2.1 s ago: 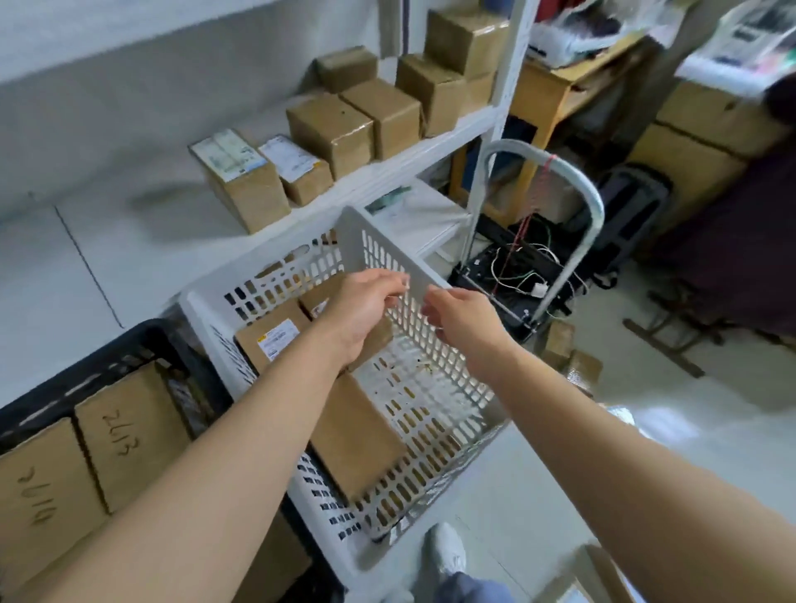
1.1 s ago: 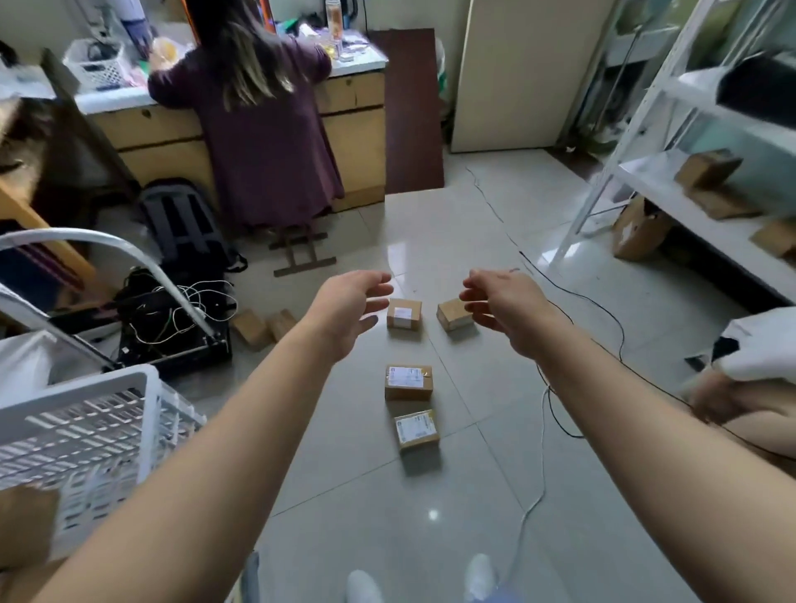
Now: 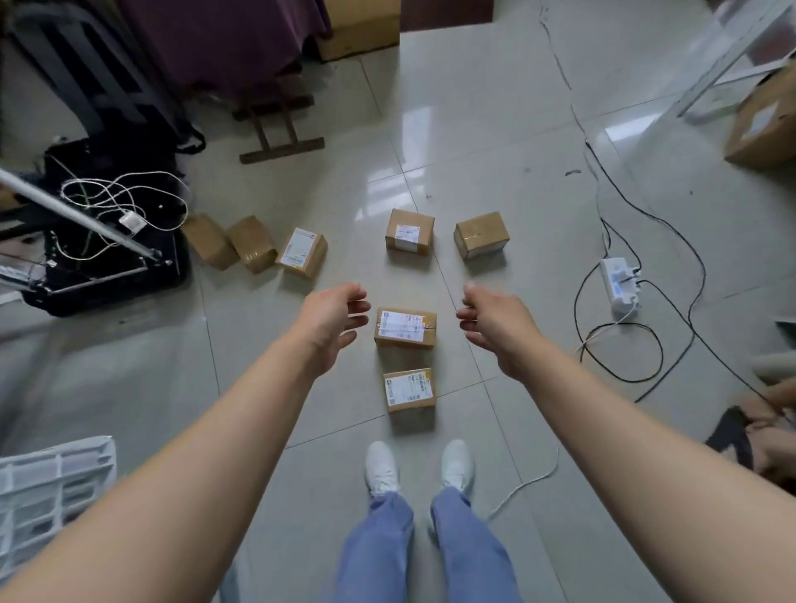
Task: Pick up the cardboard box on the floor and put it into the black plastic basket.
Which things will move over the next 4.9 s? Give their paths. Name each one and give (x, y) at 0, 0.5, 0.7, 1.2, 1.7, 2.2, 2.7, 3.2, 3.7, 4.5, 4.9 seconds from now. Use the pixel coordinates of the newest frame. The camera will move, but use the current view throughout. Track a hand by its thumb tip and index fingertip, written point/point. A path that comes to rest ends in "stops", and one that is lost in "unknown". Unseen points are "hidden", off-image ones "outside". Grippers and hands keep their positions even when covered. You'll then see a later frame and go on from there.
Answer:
cardboard box marked 2618: (405, 327) (405, 327) (406, 327) (408, 320) (392, 247) (259, 223) outside hidden hidden outside outside
left hand: (360, 286)/(370, 297) (380, 317)/(381, 323) (381, 325)/(375, 330) (384, 302)/(381, 307) (320, 212)/(336, 228) (45, 250)/(61, 214) unknown
right hand: (467, 284)/(459, 305) (439, 310)/(439, 325) (431, 323)/(439, 331) (432, 294)/(426, 305) (443, 179)/(431, 206) (291, 70)/(313, 109) unknown

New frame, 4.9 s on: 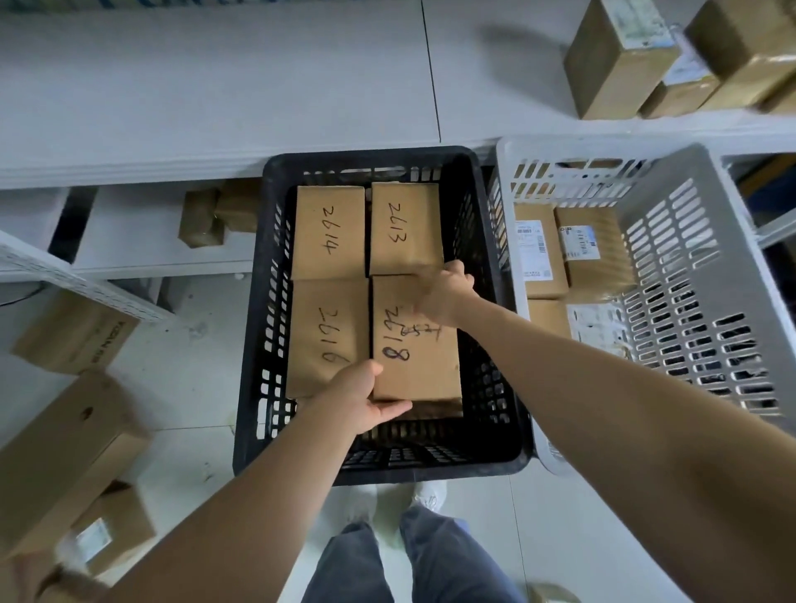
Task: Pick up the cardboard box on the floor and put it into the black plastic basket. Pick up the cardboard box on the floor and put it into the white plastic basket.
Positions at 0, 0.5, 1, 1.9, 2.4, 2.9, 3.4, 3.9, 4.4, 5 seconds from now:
left hand: (392, 375)/(382, 373) (385, 359)/(385, 359) (472, 168)/(484, 184) unknown
right hand: (423, 300)/(412, 263) (432, 303)/(442, 274) (545, 191)/(524, 203) unknown

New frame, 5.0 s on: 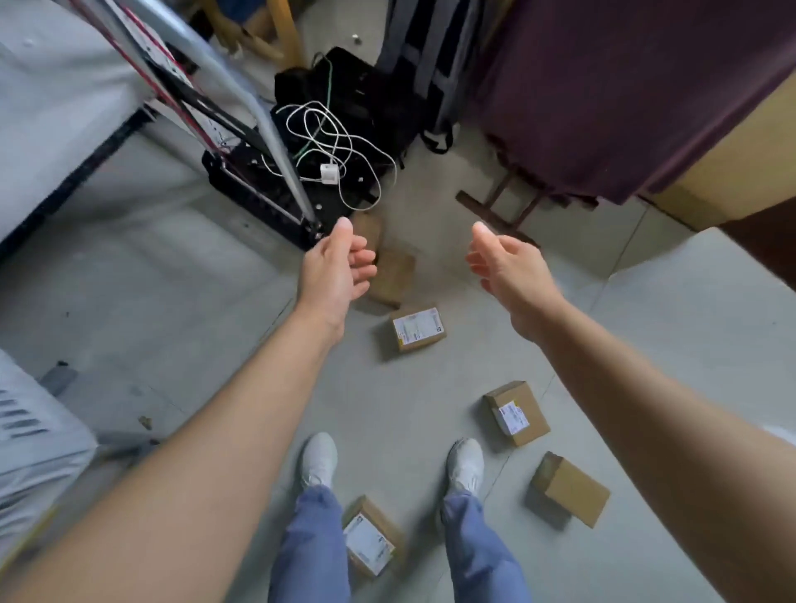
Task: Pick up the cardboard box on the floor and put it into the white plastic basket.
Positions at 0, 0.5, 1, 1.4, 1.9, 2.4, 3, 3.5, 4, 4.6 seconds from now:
taped cardboard box with long label: (391, 277) (391, 277) (392, 270) (382, 278) (377, 266) (253, 220) outside hidden outside outside
left hand: (346, 220)/(368, 243) (374, 301)/(381, 313) (377, 287)/(375, 293) (365, 286)/(367, 292) (330, 237)/(336, 245) outside/(11, 181) unknown
right hand: (473, 223)/(463, 255) (428, 294)/(430, 302) (393, 263)/(408, 253) (389, 265)/(403, 263) (386, 231)/(404, 240) (186, 49)/(263, 170) unknown

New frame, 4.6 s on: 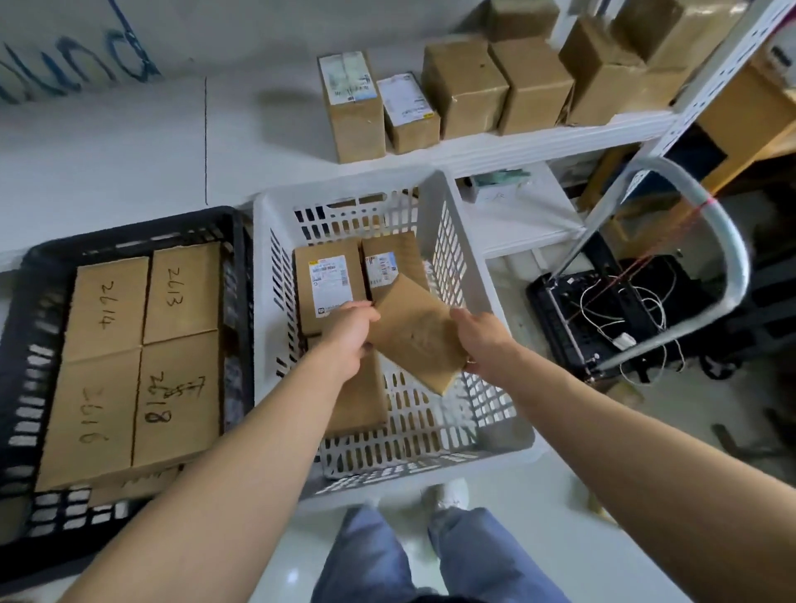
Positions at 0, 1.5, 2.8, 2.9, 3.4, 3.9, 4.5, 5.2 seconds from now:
taped cardboard box with long label: (417, 333) (411, 351) stops
left hand: (375, 319)/(376, 301) (395, 230)/(406, 225) outside outside outside outside outside (672, 401)/(677, 409)
right hand: (454, 303)/(457, 326) (450, 257)/(441, 264) outside outside outside outside outside (716, 393)/(705, 402)

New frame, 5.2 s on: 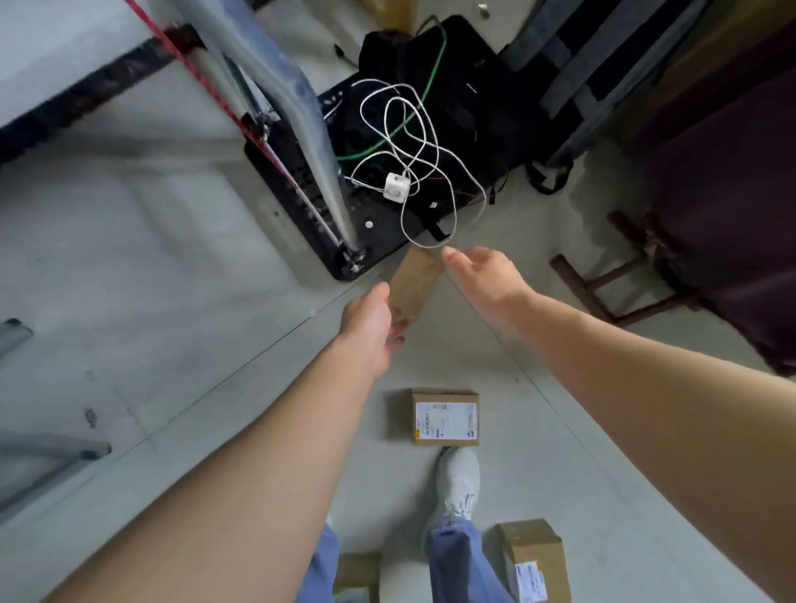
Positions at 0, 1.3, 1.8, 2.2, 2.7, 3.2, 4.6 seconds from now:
taped cardboard box with barcode label: (415, 283) (442, 273) hidden hidden hidden hidden hidden
left hand: (388, 288)/(400, 299) (381, 229)/(383, 252) unknown
right hand: (451, 245)/(453, 264) (501, 195)/(499, 239) unknown

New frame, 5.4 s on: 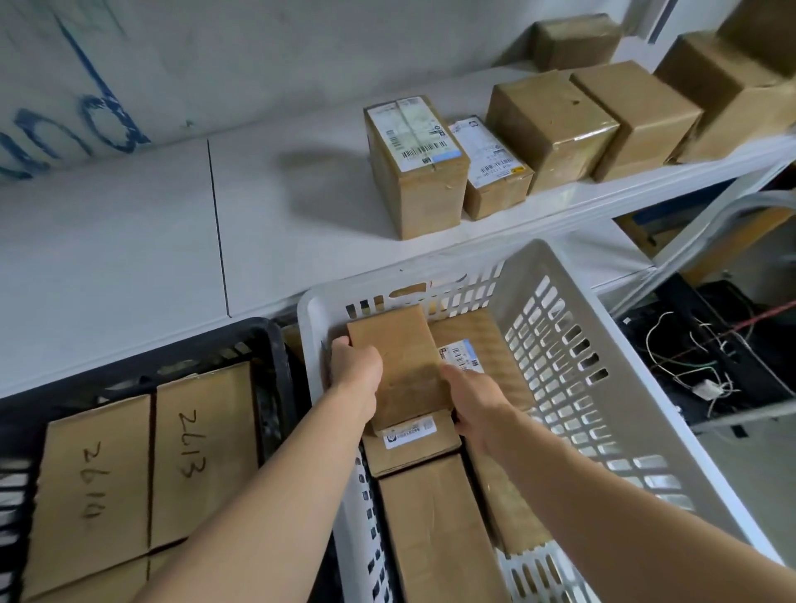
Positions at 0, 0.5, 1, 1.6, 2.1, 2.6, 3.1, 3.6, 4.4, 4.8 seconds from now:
taped cardboard box with barcode label: (400, 366) (396, 363) (394, 364) (409, 366) (385, 346) (404, 371) (404, 371) hidden hidden hidden
left hand: (364, 356)/(364, 338) (366, 342)/(367, 343) (366, 337)/(366, 343) (370, 371)/(377, 369) (363, 375)/(357, 356) (406, 278)/(413, 275) unknown
right hand: (438, 370)/(433, 386) (446, 353)/(439, 373) (435, 343)/(429, 365) (462, 338)/(466, 348) (439, 328)/(429, 327) (544, 281)/(518, 288) unknown

